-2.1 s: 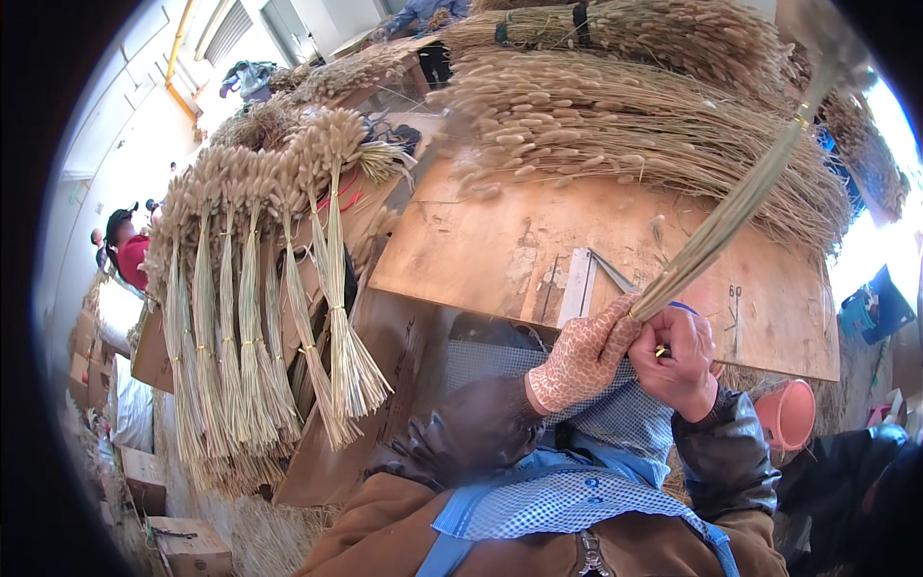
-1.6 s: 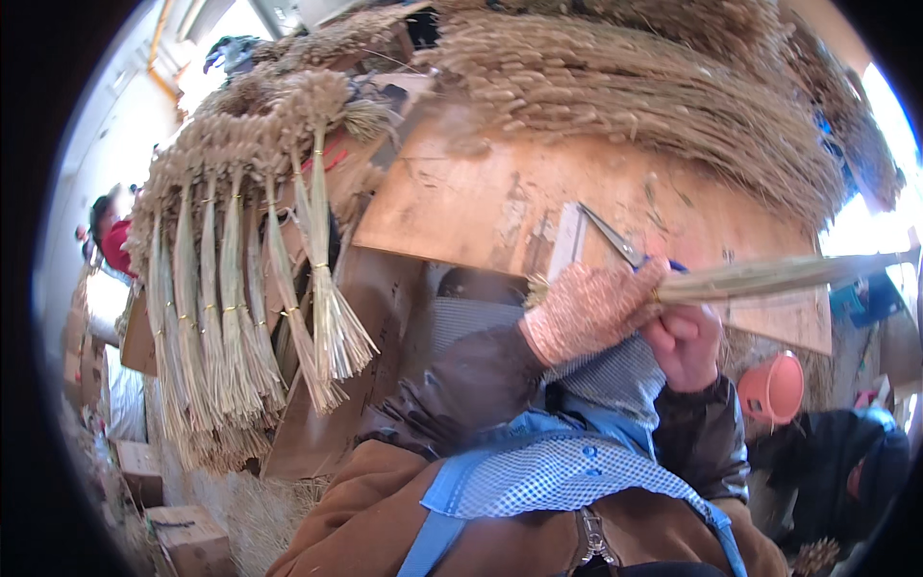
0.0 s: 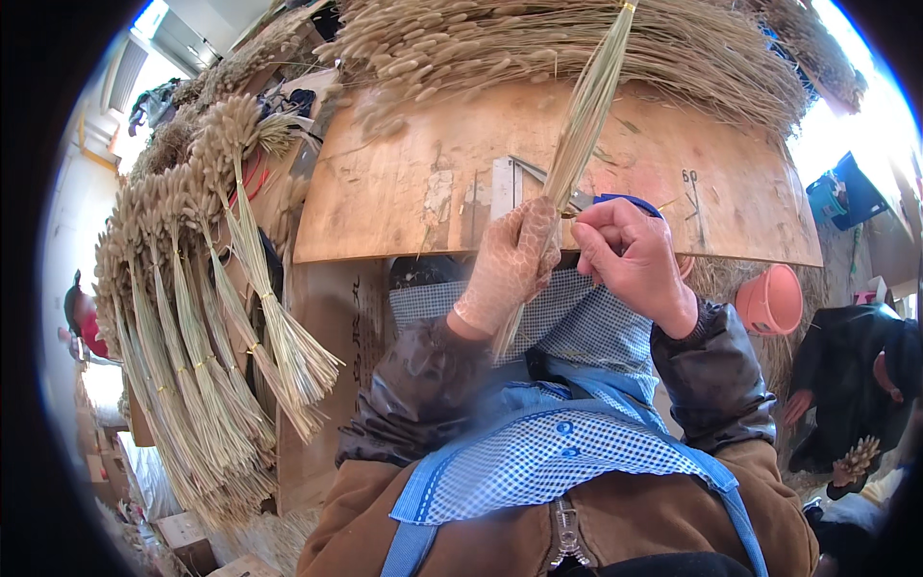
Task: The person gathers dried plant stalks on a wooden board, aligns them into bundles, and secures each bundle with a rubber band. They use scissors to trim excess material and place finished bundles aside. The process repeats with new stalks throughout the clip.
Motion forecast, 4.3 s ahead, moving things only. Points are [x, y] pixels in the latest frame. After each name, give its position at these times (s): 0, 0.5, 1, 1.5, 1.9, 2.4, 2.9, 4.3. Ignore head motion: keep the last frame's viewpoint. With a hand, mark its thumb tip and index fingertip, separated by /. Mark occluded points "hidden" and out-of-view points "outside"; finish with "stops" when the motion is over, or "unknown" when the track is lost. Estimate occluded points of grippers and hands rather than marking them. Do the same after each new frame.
tied bundle of dried stalks: [577, 144] [582, 136] [548, 132] [577, 117] [183, 199] [220, 275] [217, 283] [217, 283]
blue-handled scissors: [580, 198] [580, 198] [580, 198] [580, 198] [580, 198] [580, 198] [580, 198] [733, 251]
left hand: [547, 204]/[561, 222] [547, 209]/[557, 223] [515, 201]/[559, 233] [549, 217]/[569, 254] [221, 264]/[202, 262] [237, 331]/[221, 327] unknown
right hand: [583, 228]/[585, 223] [577, 225]/[579, 223] [597, 198]/[584, 204] [568, 218]/[566, 247] [587, 282]/[590, 294] [579, 332]/[582, 336] [544, 405]/[553, 400] [744, 307]/[760, 284]

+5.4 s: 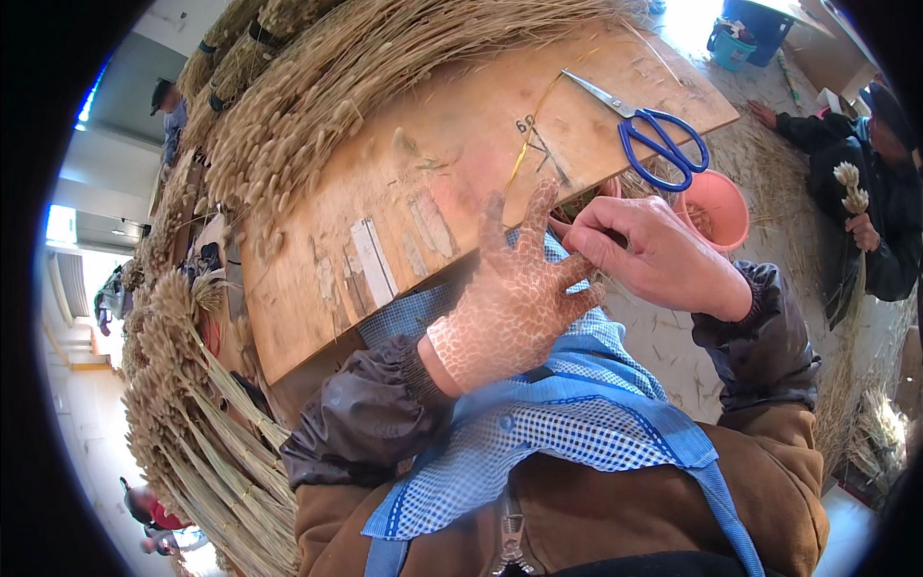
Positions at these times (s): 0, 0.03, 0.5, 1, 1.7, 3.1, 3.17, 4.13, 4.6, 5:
blue-handled scissors: [637, 123] [637, 123] [637, 123] [637, 123] [637, 123] [632, 118] [640, 123] [622, 81] stops
gold twist tie: [519, 159] [519, 159] [519, 159] [519, 159] [519, 159] [519, 159] [519, 159] [725, 78] [667, 28] [667, 28]
large sheaf of loose dried stalks: [361, 79] [361, 79] [361, 79] [361, 79] [361, 79] [361, 79] [361, 79] [379, 26] [376, 18] [360, 40]
left hand: [578, 306]/[589, 288] [578, 303]/[588, 281] [559, 295]/[564, 250] [593, 282]/[599, 237] [525, 239]/[567, 201] [388, 91]/[373, 45] [380, 93]/[375, 51] [374, 94]/[376, 58] [385, 90]/[366, 29] [386, 95]/[386, 56]
right hand: [585, 241]/[584, 242] [586, 243]/[584, 242] [566, 265]/[569, 257] [570, 261]/[577, 268] [697, 256]/[704, 241] [657, 166]/[666, 129] [661, 168]/[672, 132] [752, 68]/[758, 75] [818, 202]/[816, 210] [776, 203]/[777, 216]

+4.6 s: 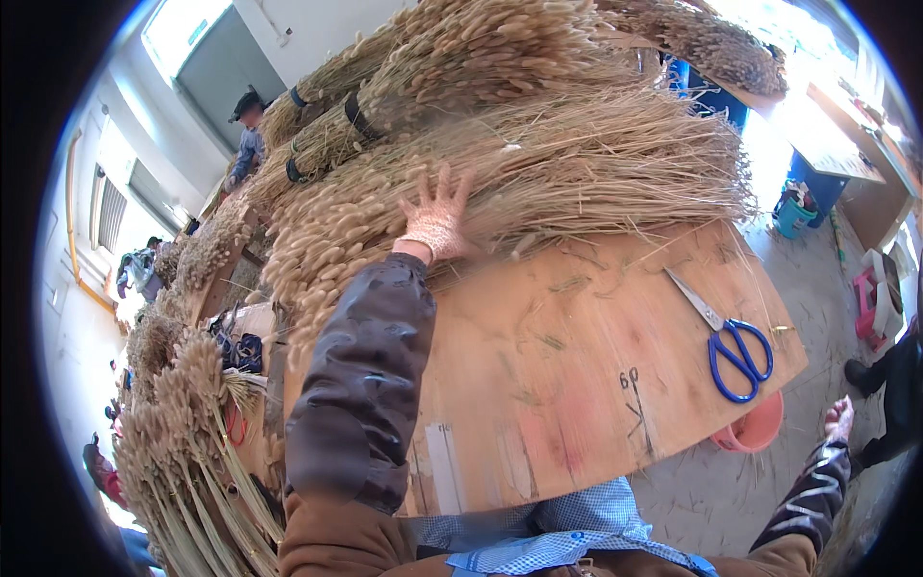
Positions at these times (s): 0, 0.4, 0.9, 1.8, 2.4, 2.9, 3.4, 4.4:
blue-handled scissors: [723, 332] [723, 332] [723, 332] [738, 363] [714, 373] [712, 394] stops
large sheaf of loose dried stalks: [505, 195] [497, 217] [497, 300] [516, 290] [506, 289] [494, 303] [445, 323] [437, 328]
left hand: [482, 259]/[476, 175] [482, 266]/[492, 219] [497, 361]/[504, 319] [471, 356]/[482, 305] [432, 199]/[425, 199] [463, 285]/[455, 265] [481, 292]/[466, 263] [480, 280]/[470, 262]
right hand: [848, 393]/[845, 402] [811, 420]/[809, 432] [790, 395]/[798, 401] [748, 392]/[750, 364] [724, 406]/[737, 388] [741, 270]/[756, 271] [504, 132]/[496, 120] [487, 145]/[484, 143]

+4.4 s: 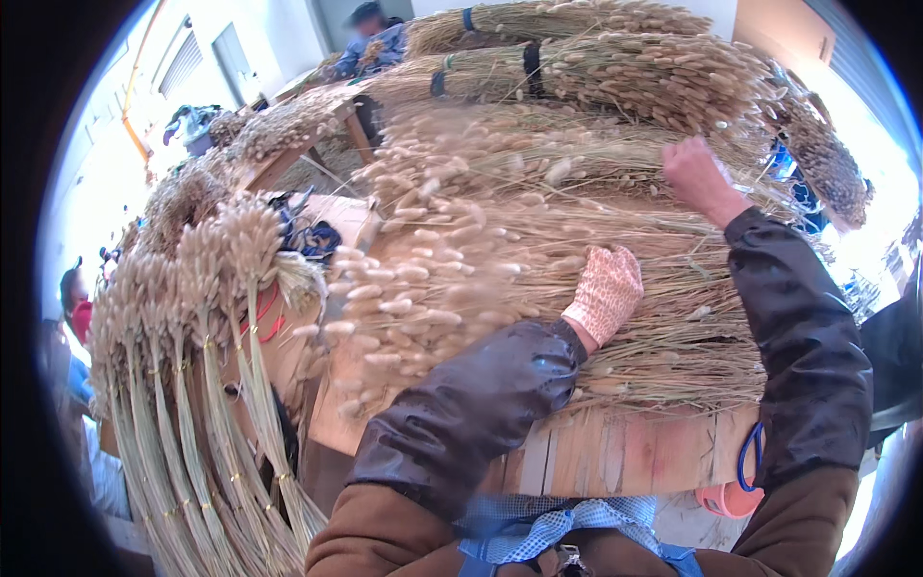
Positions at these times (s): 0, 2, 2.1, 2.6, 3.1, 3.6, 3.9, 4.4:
large sheaf of loose dried stalks: [555, 303] [635, 296] stops
small bunch of dried stalks: hidden hidden [842, 284] [718, 332] [695, 345] [675, 427] [726, 413] [767, 416]
bent headless straw: hidden hidden hidden hidden [668, 371] [654, 447] [672, 453] [659, 439]
left hand: [622, 277]/[621, 257] [690, 414]/[715, 397] [660, 410]/[687, 387] [649, 440]/[668, 406] [578, 423]/[590, 396] [589, 418]/[588, 406] [597, 426]/[601, 424] [534, 406]/[541, 402]

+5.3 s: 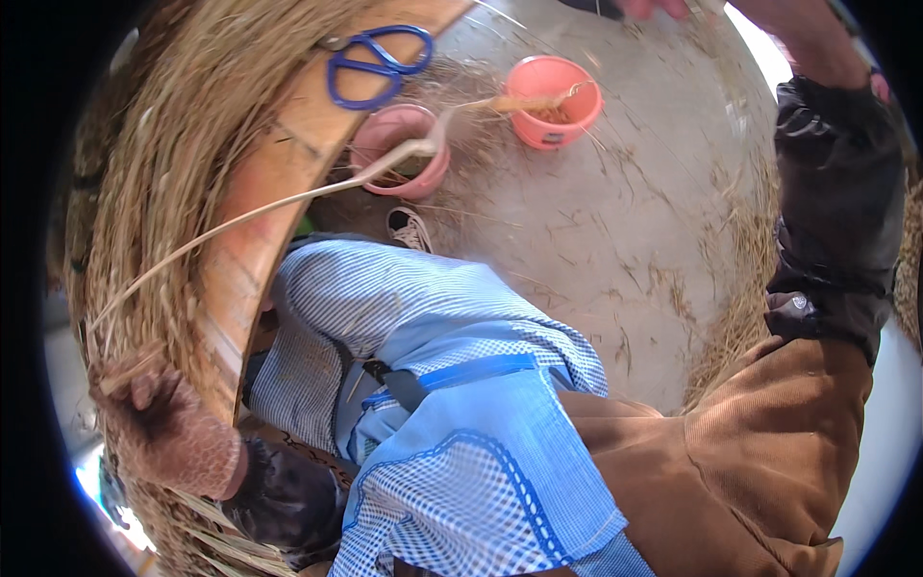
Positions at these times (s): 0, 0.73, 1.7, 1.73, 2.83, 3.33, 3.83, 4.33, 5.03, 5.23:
small bunch of dried stalks: hidden [533, 13] [322, 323] [325, 316] [260, 232] [265, 275] [249, 278] [262, 285] [279, 296] [273, 297]
left hand: [109, 395]/[108, 360] [345, 219]/[355, 201] [216, 307]/[243, 281] [214, 304]/[241, 278] [200, 289]/[219, 254] [196, 302]/[209, 269] [183, 314]/[193, 278] [190, 311]/[209, 279] [183, 326]/[188, 298] [183, 325]/[187, 294]
right hand: outside [618, 84]/[623, 108] [429, 345]/[429, 341] [433, 340]/[432, 336] [456, 276]/[470, 294] [432, 292]/[454, 305] [456, 289]/[473, 303] [457, 289]/[475, 303] [467, 284]/[485, 301] [470, 285]/[485, 299]

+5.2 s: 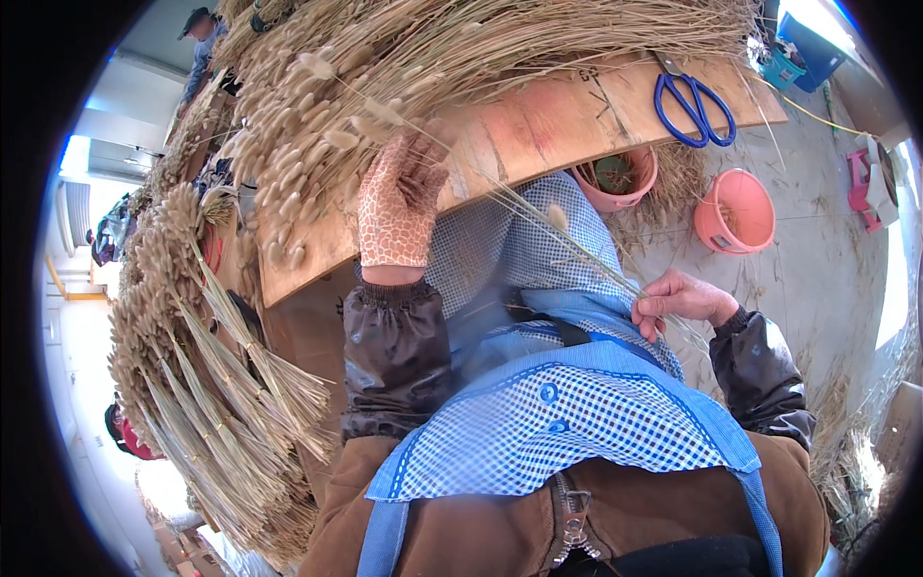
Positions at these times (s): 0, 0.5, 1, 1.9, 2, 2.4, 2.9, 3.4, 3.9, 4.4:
small bunch of dried stalks: [505, 195] [501, 181] [499, 188] [470, 257] [472, 267] [507, 244] [477, 217] [416, 226] [413, 224] [422, 189]
short stalk with fluffy seed head: hidden hidden hidden [535, 276] [529, 278] [528, 189] outside outside hidden hidden
left hand: [398, 143]/[418, 125] [421, 139]/[435, 116] [415, 138]/[429, 123] [385, 262]/[374, 277] [370, 288]/[363, 298] [400, 215]/[405, 199] [401, 178]/[419, 164] [352, 206]/[368, 194] [351, 193]/[372, 178] [365, 160]/[389, 147]
right hand: [641, 306]/[638, 323] [642, 306]/[636, 317] [600, 288]/[608, 266] [554, 269]/[557, 302] [550, 267]/[554, 291] [806, 61]/[781, 71] unknown

